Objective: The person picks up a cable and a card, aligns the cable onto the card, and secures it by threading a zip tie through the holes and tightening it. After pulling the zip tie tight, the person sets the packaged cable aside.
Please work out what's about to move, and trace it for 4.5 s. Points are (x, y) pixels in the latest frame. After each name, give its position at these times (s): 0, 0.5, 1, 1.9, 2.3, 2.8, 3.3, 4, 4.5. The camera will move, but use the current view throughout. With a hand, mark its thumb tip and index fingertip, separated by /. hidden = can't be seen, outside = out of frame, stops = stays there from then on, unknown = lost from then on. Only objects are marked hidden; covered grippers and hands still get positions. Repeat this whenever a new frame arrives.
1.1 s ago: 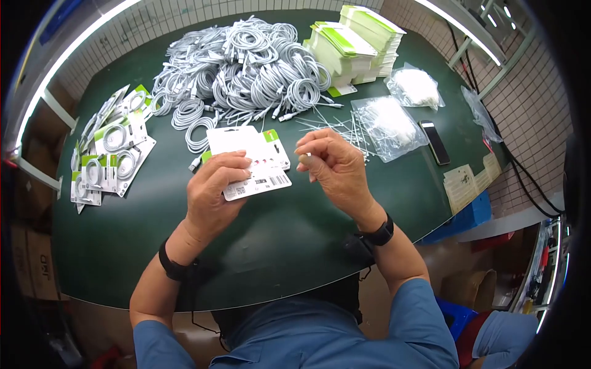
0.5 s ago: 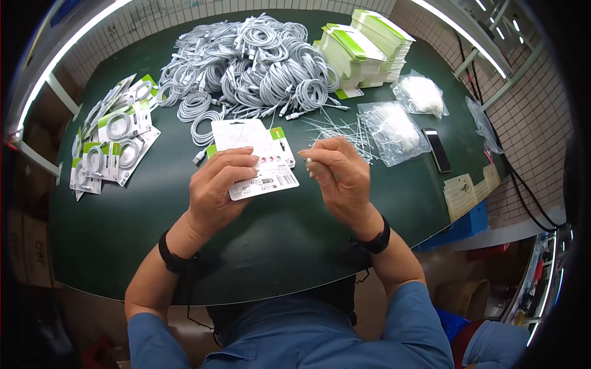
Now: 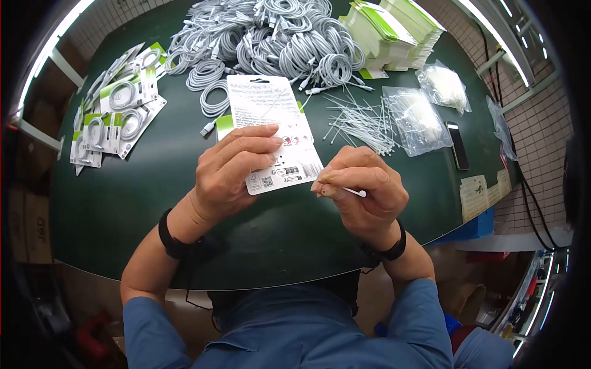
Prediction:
green and white card with coiled cable: (272, 135) (273, 137) (272, 145) (284, 174) (286, 180) (290, 178) (287, 167) (289, 172) (290, 175)
white zip tie: (344, 188) (334, 186) (318, 183) (290, 171) (283, 179) (302, 166) (295, 177) (292, 180) (296, 197)
left hand: (284, 170)/(266, 163) (284, 171)/(268, 164) (290, 180)/(276, 171) (264, 134)/(273, 132) (271, 136)/(280, 133) (284, 158)/(291, 139) (277, 154)/(281, 128) unknown
right hand: (318, 185)/(329, 177) (309, 187)/(318, 177) (305, 186)/(308, 178) (306, 177)/(304, 171) (299, 173)/(287, 171) (302, 166)/(308, 163) (296, 197)/(309, 195) (298, 213)/(306, 204) (293, 185)/(296, 189)

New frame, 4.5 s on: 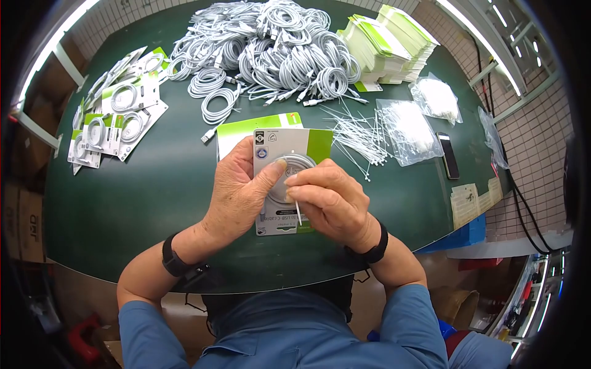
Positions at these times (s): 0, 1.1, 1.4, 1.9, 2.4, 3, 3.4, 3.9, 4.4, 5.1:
green and white card with coiled cable: (290, 181) (291, 187) (292, 187) (291, 188) (293, 189) (307, 199) (308, 201) (307, 205) (287, 194) (298, 153)
white zip tie: (296, 201) (300, 168) (298, 174) (296, 175) (301, 176) (306, 190) (311, 196) (308, 190) hidden hidden
left hand: (281, 163)/(282, 141) (287, 170)/(286, 147) (287, 170)/(287, 147) (291, 174)/(290, 156) (292, 177)/(291, 156) (302, 185)/(304, 161) (304, 192)/(305, 170) (307, 195)/(304, 170) (294, 165)/(287, 151) (286, 169)/(286, 131)
right hand: (293, 190)/(297, 193) (306, 185)/(298, 182) (306, 177)/(301, 172) (307, 170)/(301, 164) (311, 170)/(305, 162) (323, 152)/(316, 149) (319, 172)/(312, 171) (307, 154)/(316, 157) (327, 134)/(332, 135) (313, 147)/(308, 134)

